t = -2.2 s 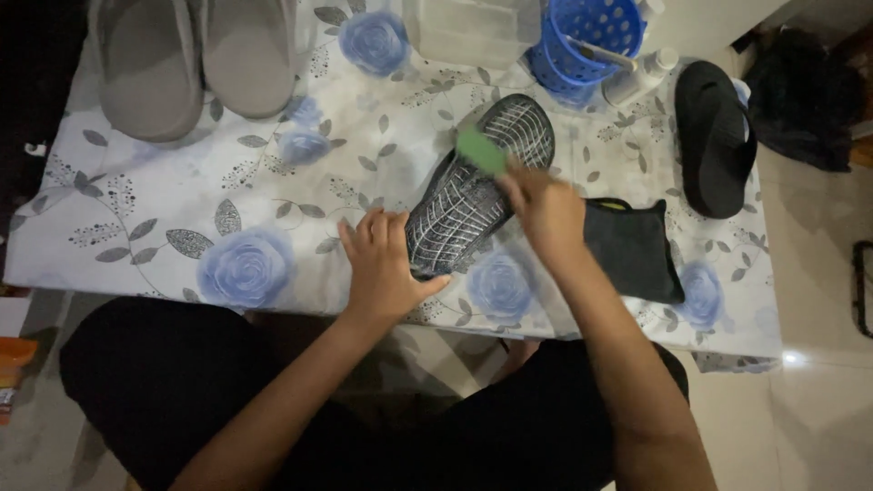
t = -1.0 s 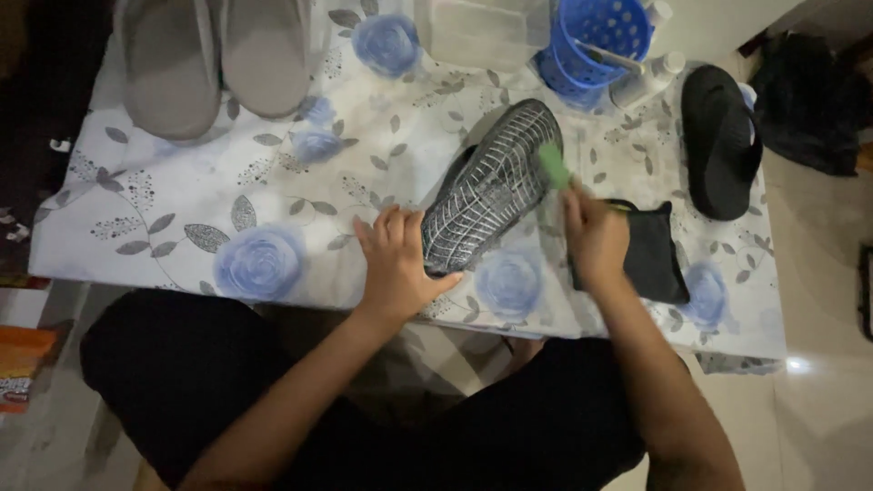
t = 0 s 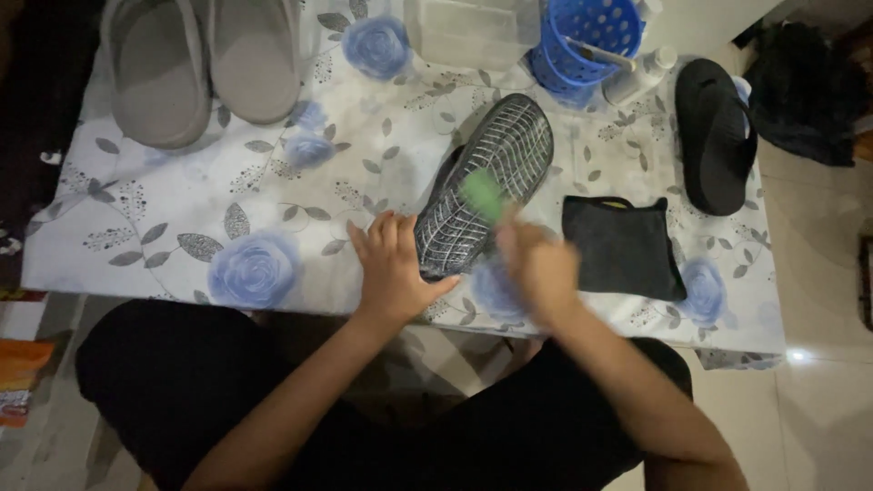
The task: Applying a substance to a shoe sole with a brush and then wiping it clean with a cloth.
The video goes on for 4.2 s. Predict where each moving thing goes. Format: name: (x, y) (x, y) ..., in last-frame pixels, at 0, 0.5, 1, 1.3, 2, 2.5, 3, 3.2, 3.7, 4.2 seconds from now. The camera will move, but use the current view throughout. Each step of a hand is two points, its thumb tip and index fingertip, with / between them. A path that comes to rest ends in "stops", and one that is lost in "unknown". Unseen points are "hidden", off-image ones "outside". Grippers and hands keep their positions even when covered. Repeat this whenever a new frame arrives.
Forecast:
green scrub brush: (488, 202) (530, 127) (548, 112) (466, 172) (557, 180) (447, 232) (450, 219) (493, 196) (504, 218) (503, 242)
right hand: (495, 229)/(506, 221) (538, 154)/(544, 153) (556, 134)/(566, 127) (477, 193)/(488, 186) (555, 204)/(569, 198) (462, 262)/(473, 230) (468, 267)/(469, 241) (505, 218)/(528, 227) (534, 250)/(540, 247) (533, 267)/(536, 262)

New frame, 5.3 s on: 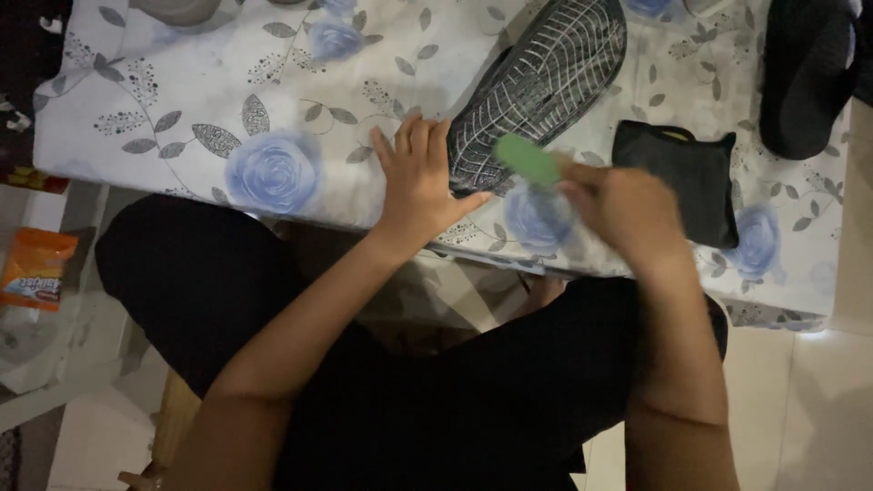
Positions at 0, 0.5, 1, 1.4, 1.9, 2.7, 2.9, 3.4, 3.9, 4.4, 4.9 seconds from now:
green scrub brush: (535, 164) (516, 162) (506, 178) (602, 99) (616, 107) (487, 158) (634, 52) (630, 46) (576, 57) (550, 45) (550, 54)
right hand: (566, 190)/(569, 180) (534, 203)/(546, 169) (528, 215)/(532, 196) (601, 154)/(624, 121) (606, 154)/(639, 125) (520, 192)/(520, 176) (635, 95)/(654, 70) (634, 87)/(646, 76) (590, 105)/(603, 110) (569, 82)/(579, 69) (565, 94)/(574, 59)

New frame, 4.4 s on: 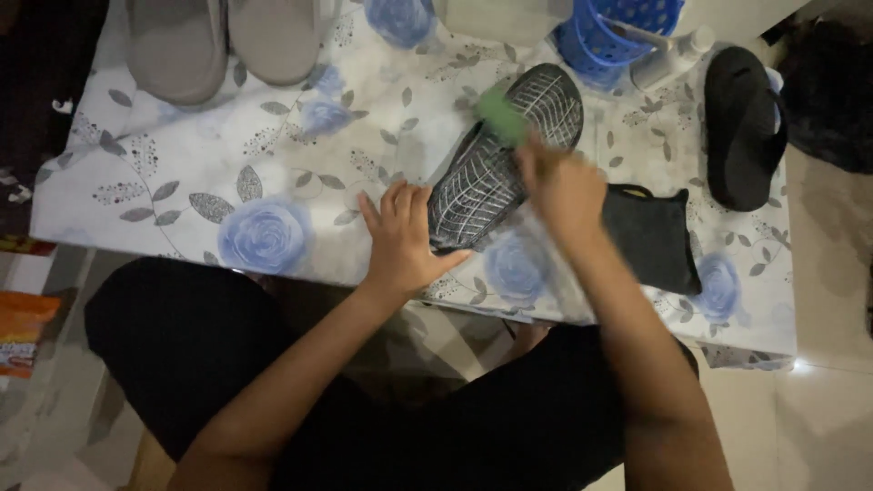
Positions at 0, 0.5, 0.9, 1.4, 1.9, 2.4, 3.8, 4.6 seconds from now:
green scrub brush: (509, 124) (509, 133) (573, 164) (581, 135) (584, 124) (568, 121) (526, 205) (525, 205)
right hand: (528, 154)/(536, 142) (525, 165)/(530, 137) (566, 204)/(585, 183) (575, 171)/(589, 153) (580, 163)/(597, 134) (581, 147)/(593, 137) (551, 231)/(560, 237) (541, 236)/(550, 232)

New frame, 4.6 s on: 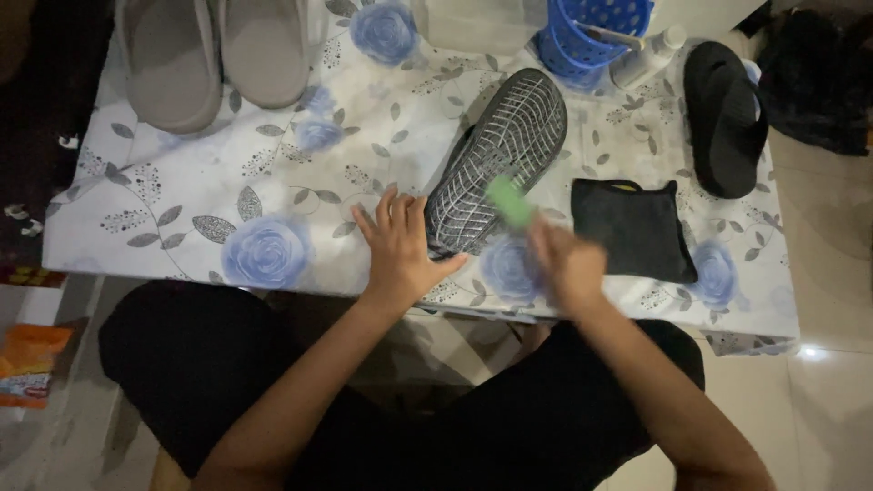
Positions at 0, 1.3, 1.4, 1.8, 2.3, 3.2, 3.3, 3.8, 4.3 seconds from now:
green scrub brush: (514, 206) (461, 247) (483, 214) (475, 241) (503, 200) (540, 165) (550, 159) (562, 152) (533, 172)
right hand: (532, 235)/(541, 231) (475, 269)/(498, 266) (499, 239)/(524, 240) (503, 265)/(510, 254) (535, 207)/(550, 230) (570, 178)/(574, 205) (577, 175)/(582, 204) (589, 168)/(597, 192) (539, 196)/(573, 208)

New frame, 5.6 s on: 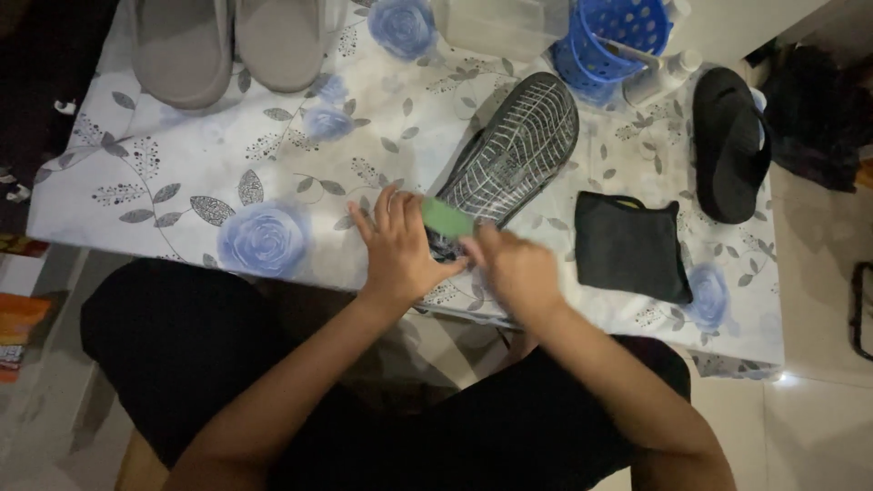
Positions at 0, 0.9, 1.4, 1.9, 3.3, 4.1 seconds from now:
green scrub brush: (453, 222) (476, 186) (509, 181) (547, 168) (499, 211) (568, 135)
left hand: (467, 254)/(423, 198) (465, 257)/(417, 173) (464, 259)/(420, 171) (469, 258)/(427, 178) (467, 256)/(433, 193) (461, 257)/(431, 186)
right hand: (464, 242)/(489, 247) (483, 209)/(512, 215) (524, 214)/(543, 214) (554, 190)/(581, 210) (514, 225)/(533, 227) (573, 164)/(587, 171)

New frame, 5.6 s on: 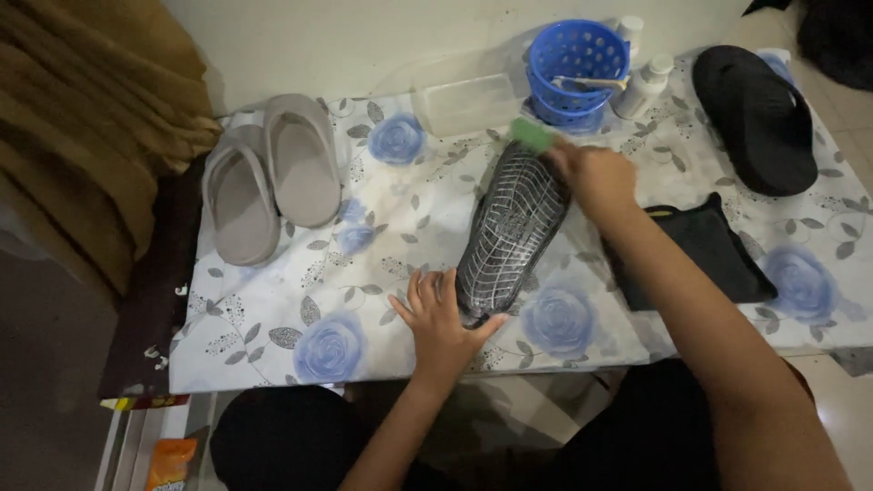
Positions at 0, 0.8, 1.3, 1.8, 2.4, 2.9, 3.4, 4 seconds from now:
green scrub brush: (537, 138) (516, 202) (533, 224) (525, 241) (504, 288) (508, 229) (521, 233) (475, 305)
right hand: (556, 157)/(561, 151) (534, 223)/(544, 224) (554, 260)/(569, 263) (542, 271)/(550, 270) (530, 316)/(528, 297) (526, 254)/(542, 249) (557, 267)/(558, 261) (493, 324)/(502, 310)

